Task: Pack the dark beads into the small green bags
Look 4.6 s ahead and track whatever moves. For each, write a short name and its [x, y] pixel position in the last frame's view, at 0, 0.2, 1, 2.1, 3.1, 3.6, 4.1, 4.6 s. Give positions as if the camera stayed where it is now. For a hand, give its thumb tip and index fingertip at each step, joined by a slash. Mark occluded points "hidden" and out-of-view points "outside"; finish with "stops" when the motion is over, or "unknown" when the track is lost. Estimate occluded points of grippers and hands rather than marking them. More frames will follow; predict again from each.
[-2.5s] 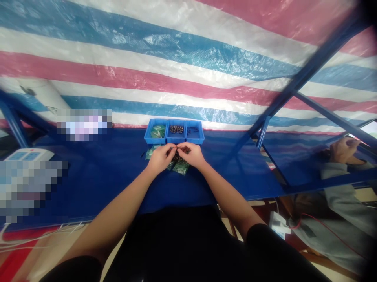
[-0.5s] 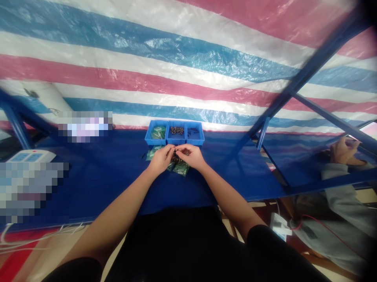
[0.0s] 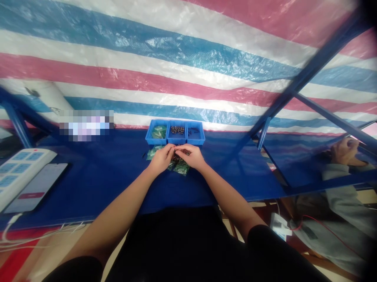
right hand: [178, 153]/[175, 149] [178, 151]/[176, 148] [178, 155]/[176, 151] [184, 154]/[179, 149] [185, 155]/[177, 150] [184, 155]/[177, 151] [184, 148]/[181, 142] [183, 147]/[183, 140]

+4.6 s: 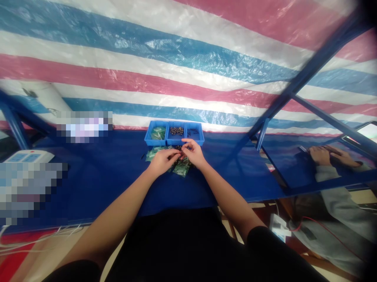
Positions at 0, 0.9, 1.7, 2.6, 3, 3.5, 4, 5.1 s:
left hand: [179, 156]/[180, 154] [176, 152]/[174, 151] stops
right hand: [182, 148]/[182, 141] [180, 151]/[180, 146] stops

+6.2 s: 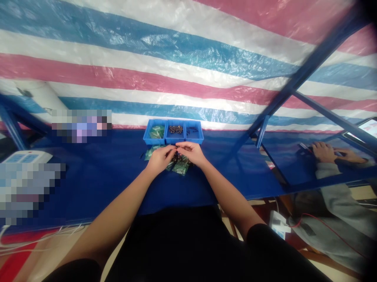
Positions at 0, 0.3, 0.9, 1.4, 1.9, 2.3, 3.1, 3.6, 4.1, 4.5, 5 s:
small dark bead piece: [176, 146] [177, 146] [176, 145] [181, 145] [192, 137] hidden hidden hidden hidden hidden hidden
small dark bead piece: hidden hidden hidden hidden hidden [190, 148] [184, 145] [176, 147] stops
right hand: [179, 150]/[176, 145] [179, 149]/[178, 147] [180, 148]/[179, 145] [183, 147]/[182, 145] [194, 137]/[193, 135] [191, 148]/[190, 147] [186, 146]/[185, 145] [179, 151]/[177, 147] stops

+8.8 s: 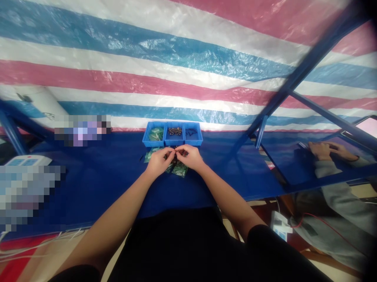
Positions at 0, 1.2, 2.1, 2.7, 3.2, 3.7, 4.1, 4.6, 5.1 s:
small dark bead piece: [175, 150] [175, 149] [175, 148] [178, 150] [185, 141] hidden hidden hidden hidden
small dark bead piece: hidden hidden hidden hidden hidden hidden [189, 149] [176, 150] [175, 149]
right hand: [178, 155]/[175, 151] [177, 153]/[176, 149] [177, 152]/[176, 148] [179, 155]/[178, 153] [188, 142]/[185, 140] [191, 148]/[190, 147] [190, 150]/[189, 150] [178, 153]/[175, 152] [177, 153]/[176, 148]

